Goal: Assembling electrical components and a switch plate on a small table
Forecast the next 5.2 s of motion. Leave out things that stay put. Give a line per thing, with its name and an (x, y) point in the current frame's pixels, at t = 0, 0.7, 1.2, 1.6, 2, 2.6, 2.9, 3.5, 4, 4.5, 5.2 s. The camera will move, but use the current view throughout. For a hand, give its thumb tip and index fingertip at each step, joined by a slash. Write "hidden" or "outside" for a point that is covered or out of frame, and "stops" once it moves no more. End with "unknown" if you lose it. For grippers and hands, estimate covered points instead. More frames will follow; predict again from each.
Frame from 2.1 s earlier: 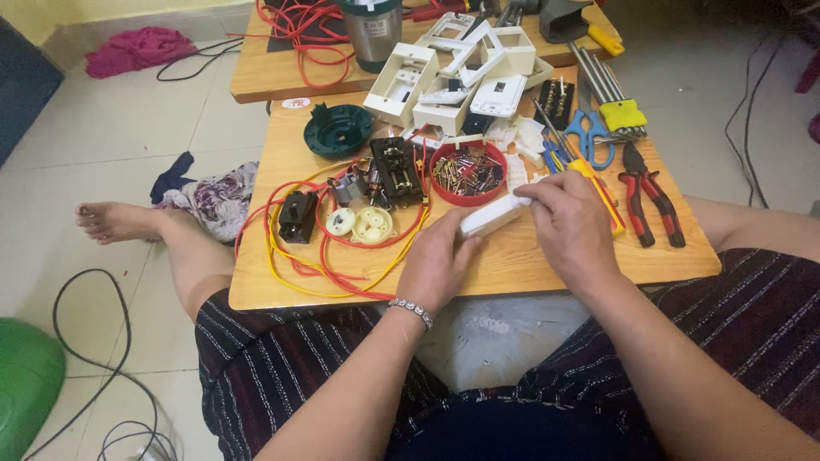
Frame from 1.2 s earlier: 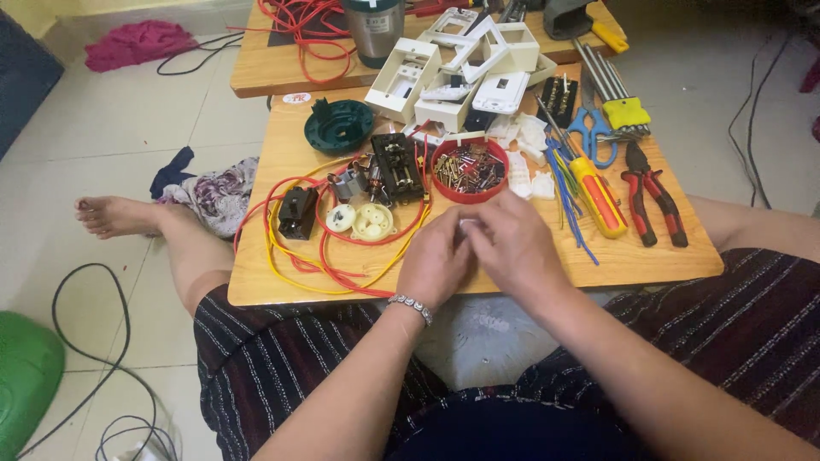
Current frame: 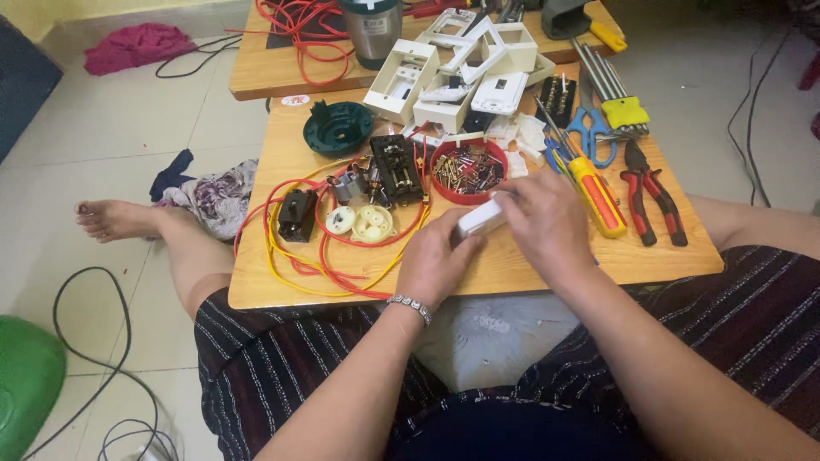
white socket faceplate: (488, 215) (488, 216) (479, 222) (493, 212) (498, 212) (489, 204) (496, 202) (503, 198) (494, 202) (501, 196) (491, 216)
small white tissue wad: hidden hidden hidden hidden hidden hidden hidden hidden (496, 189) (515, 174) (493, 207)
left hand: (476, 246)/(474, 220) (479, 245)/(476, 221) (471, 241)/(472, 223) (478, 244)/(474, 221) (481, 247)/(478, 222) (501, 220)/(489, 201) (504, 223)/(496, 202) (511, 220)/(501, 202) (506, 219)/(498, 202) (524, 215)/(501, 181) (492, 237)/(485, 217)
right hand: (501, 203)/(499, 193) (501, 203)/(500, 196) (462, 229)/(461, 217) (518, 193)/(517, 187) (542, 179)/(534, 179) (493, 193)/(488, 187) (500, 185)/(496, 178) (515, 181)/(510, 176) (493, 194)/(490, 185) (516, 179)/(516, 158) (500, 211)/(499, 204)

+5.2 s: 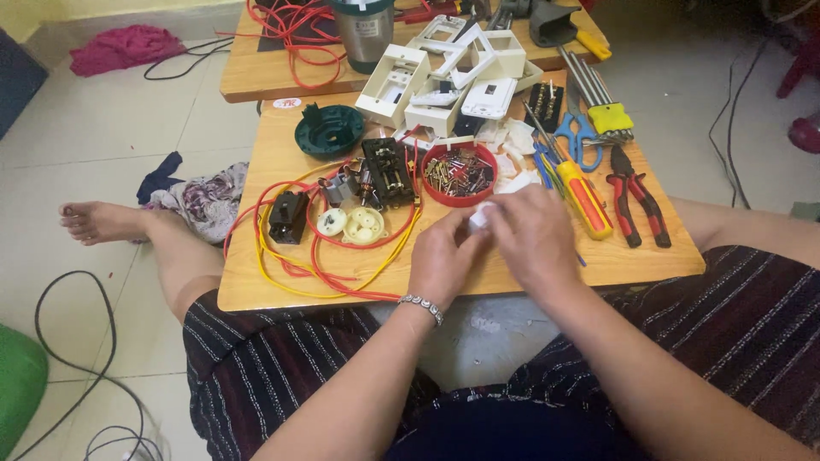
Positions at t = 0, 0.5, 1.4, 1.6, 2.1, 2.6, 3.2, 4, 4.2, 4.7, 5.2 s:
white socket faceplate: (484, 216) (504, 211) (498, 214) (500, 213) (496, 214) (493, 216) (501, 212) (489, 222) (483, 222) (500, 219) (495, 222)
small white tissue wad: (486, 207) (533, 184) (501, 194) (501, 195) (503, 198) hidden hidden hidden (481, 206) hidden hidden
left hand: (485, 237)/(478, 217) (489, 243)/(483, 225) (486, 244)/(483, 227) (489, 243)/(482, 226) (489, 242)/(479, 230) (488, 242)/(482, 226) (487, 244)/(479, 228) (484, 244)/(482, 225) (480, 241)/(477, 200) (504, 254)/(482, 209) (501, 254)/(485, 207)
right hand: (493, 211)/(492, 204) (526, 194)/(527, 189) (507, 199)/(511, 192) (513, 198)/(515, 189) (512, 209)/(507, 195) (500, 210)/(503, 208) (520, 188)/(526, 188) (489, 216)/(496, 209) (482, 218)/(486, 208) (518, 199)/(522, 193) (504, 202)/(508, 199)

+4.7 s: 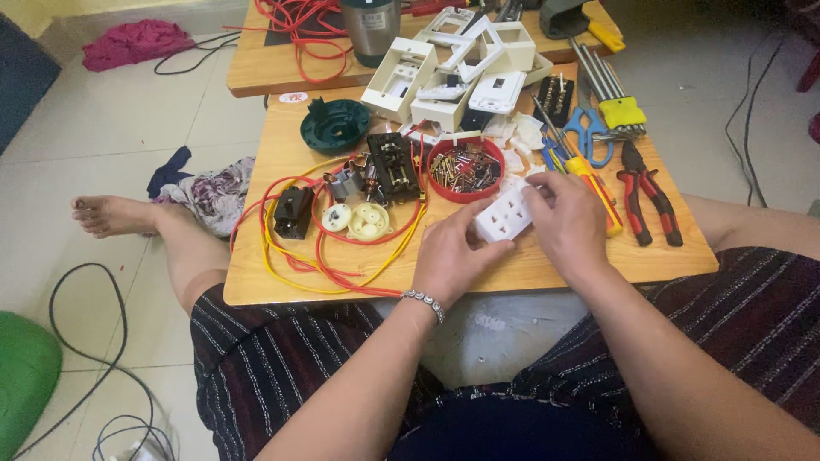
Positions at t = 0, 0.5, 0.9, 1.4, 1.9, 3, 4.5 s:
white socket faceplate: (507, 214) (503, 218) (505, 216) (508, 212) (501, 221) (511, 210) (506, 254)
right hand: (527, 194)/(530, 188) (512, 197)/(516, 194) (517, 198)/(516, 190) (515, 227)/(516, 221) (500, 206)/(500, 199) (523, 204)/(528, 199) (487, 226)/(483, 219)

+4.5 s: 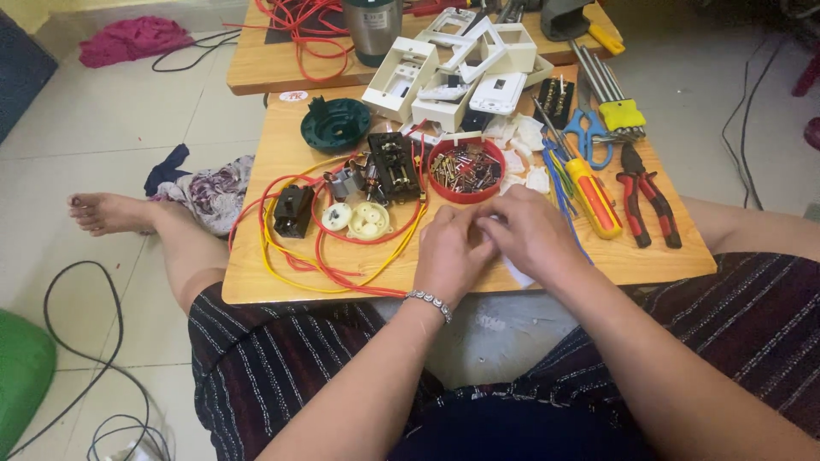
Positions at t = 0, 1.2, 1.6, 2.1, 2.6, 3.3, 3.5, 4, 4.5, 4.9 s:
white socket faceplate: (505, 254) (514, 246) (510, 242) (507, 228) (478, 218) (481, 216) (487, 215) (510, 221) (514, 211) (515, 211)
small white tissue wad: hidden hidden hidden hidden hidden hidden (487, 201) (546, 205) (542, 210) (539, 214)
left hand: (498, 241)/(484, 211) (509, 244)/(488, 216) (512, 251)/(478, 211) (503, 242)/(475, 204) (484, 228)/(468, 212) (484, 227)/(474, 217) (492, 229)/(480, 217) (516, 247)/(487, 202) (504, 248)/(487, 200) (497, 248)/(498, 202)
right hand: (485, 225)/(481, 219) (514, 213)/(511, 201) (498, 215)/(489, 204) (533, 211)/(524, 203) (477, 216)/(473, 205) (487, 213)/(485, 201) (497, 208)/(496, 199) (535, 209)/(539, 203) (547, 207)/(545, 199) (533, 222)/(531, 213)

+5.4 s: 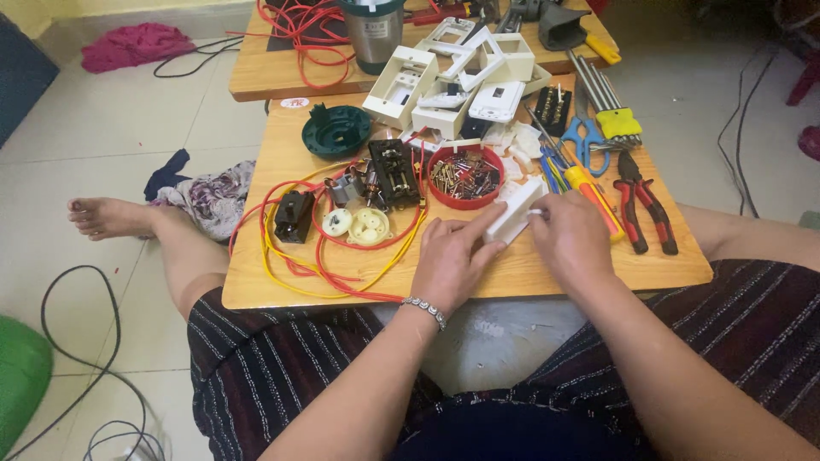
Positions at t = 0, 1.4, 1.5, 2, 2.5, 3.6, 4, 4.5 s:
left hand: (502, 243)/(502, 205) (504, 245)/(508, 205) (504, 245)/(507, 206) (505, 245)/(508, 206) (505, 247)/(506, 206) (485, 235)/(484, 190) (492, 238)/(495, 208) (493, 235)/(493, 210)
right hand: (534, 220)/(534, 213) (512, 234)/(510, 240) (514, 234)/(513, 237) (520, 225)/(526, 214) (510, 242)/(507, 245) (486, 231)/(492, 229) (494, 234)/(498, 232) (492, 235)/(493, 235)

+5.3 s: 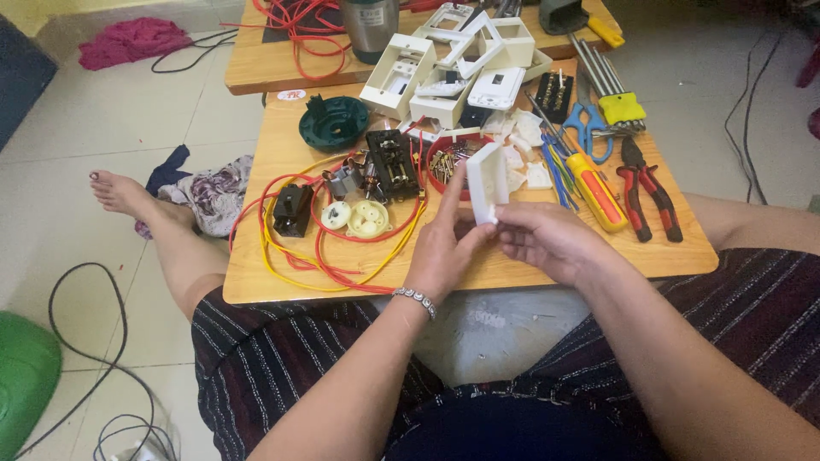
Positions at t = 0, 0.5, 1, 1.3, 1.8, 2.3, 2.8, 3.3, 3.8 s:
white socket faceplate: (487, 183) (479, 204) (477, 201) (477, 202) (488, 199) (498, 200) stops
small white tissue wad: (495, 215) hidden hidden hidden (482, 210) (477, 203) (481, 205) (487, 205) (506, 210)
left hand: (494, 226)/(460, 159) (507, 234)/(473, 160) (477, 203)/(472, 180) (467, 199)/(473, 187) (453, 186)/(462, 156) (461, 196)/(474, 169) (468, 205)/(474, 183) (474, 207)/(475, 190) (474, 208)/(478, 186)
right hand: (494, 211)/(495, 216) (490, 222)/(491, 220) (488, 226)/(489, 220) (490, 220)/(496, 215) (487, 221)/(492, 212) (474, 219)/(479, 217) (484, 218)/(490, 217) (490, 219)/(495, 217) (507, 216)/(515, 212)

